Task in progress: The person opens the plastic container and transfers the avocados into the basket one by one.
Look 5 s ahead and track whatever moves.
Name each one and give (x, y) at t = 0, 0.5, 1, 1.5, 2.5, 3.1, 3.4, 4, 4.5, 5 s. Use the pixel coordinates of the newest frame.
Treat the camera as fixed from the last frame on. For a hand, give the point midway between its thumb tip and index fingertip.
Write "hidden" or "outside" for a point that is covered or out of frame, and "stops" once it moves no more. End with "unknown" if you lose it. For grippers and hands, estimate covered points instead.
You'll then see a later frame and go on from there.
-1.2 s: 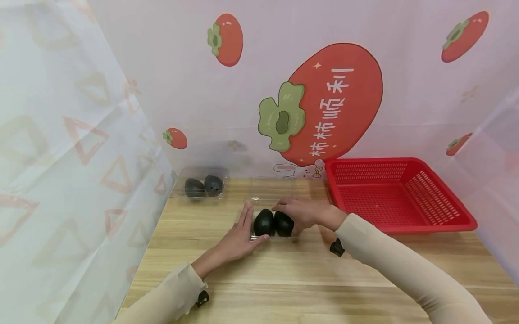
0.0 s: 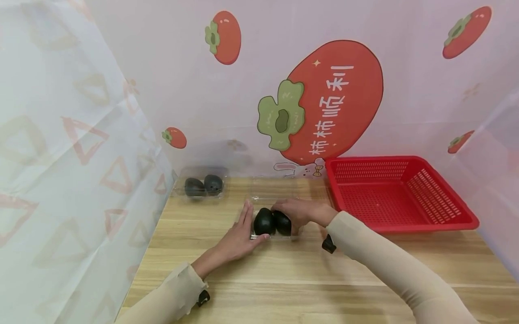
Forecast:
dark avocado: (281, 223) (281, 224) (283, 224) (283, 219) (284, 207) (286, 200) (290, 194) (306, 183) (319, 176) (333, 171)
right hand: (281, 227) (280, 228) (280, 227) (280, 222) (278, 212) (278, 204) (283, 196) (299, 184) (311, 177) (326, 172)

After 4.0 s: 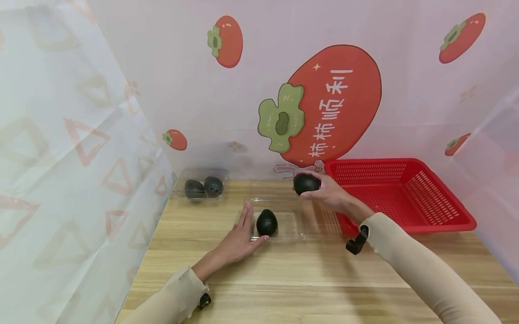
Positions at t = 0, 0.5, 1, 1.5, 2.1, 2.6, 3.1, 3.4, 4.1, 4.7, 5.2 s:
dark avocado: (307, 184) (319, 178) (333, 173) (343, 172) (353, 169) (352, 173) (351, 178) (349, 181) (348, 187) stops
right hand: (299, 185) (311, 179) (325, 174) (336, 171) (346, 167) (346, 174) (345, 181) (345, 185) (344, 190) stops

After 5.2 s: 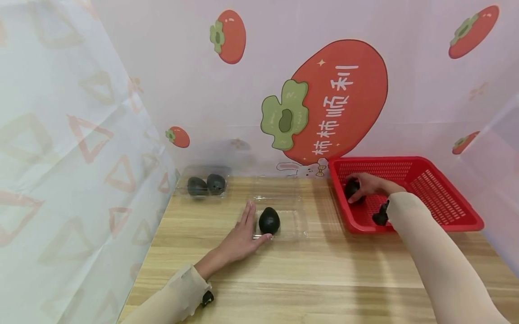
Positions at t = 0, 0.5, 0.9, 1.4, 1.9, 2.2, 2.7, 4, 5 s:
right hand: (347, 191) (348, 188) (347, 184) (342, 173) (337, 168) (331, 167) (320, 172) (295, 194) (282, 209)

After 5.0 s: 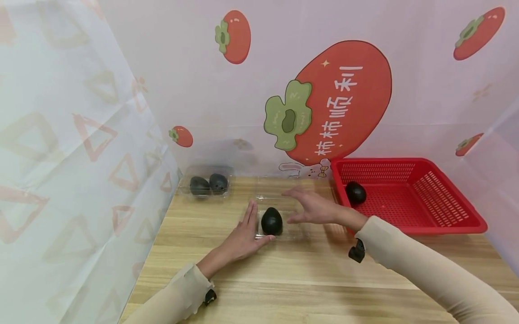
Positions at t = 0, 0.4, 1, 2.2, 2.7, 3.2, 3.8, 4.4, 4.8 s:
right hand: (284, 209) (279, 213) (274, 217) (266, 221) (270, 224) (272, 225) (274, 225) (273, 223) (272, 219)

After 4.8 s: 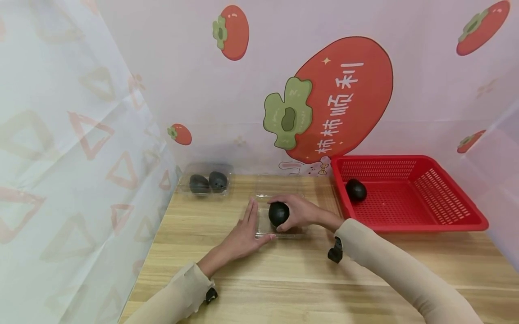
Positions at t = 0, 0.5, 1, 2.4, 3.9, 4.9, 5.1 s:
dark avocado: (279, 214) (283, 212) (286, 208) (305, 189) (334, 174) (356, 165) (360, 165)
right hand: (272, 217) (275, 215) (278, 211) (298, 191) (326, 173) (349, 166) (354, 165)

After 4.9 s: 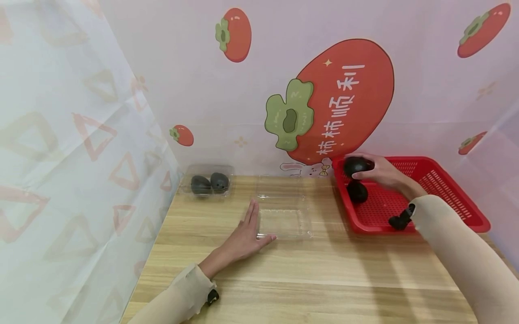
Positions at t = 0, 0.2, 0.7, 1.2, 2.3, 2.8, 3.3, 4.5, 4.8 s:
dark avocado: (357, 167) (362, 166) (372, 166) (378, 169) (379, 181) (378, 185) (377, 187) (376, 190) (377, 192)
right hand: (350, 167) (355, 166) (367, 166) (373, 170) (375, 184) (374, 188) stops

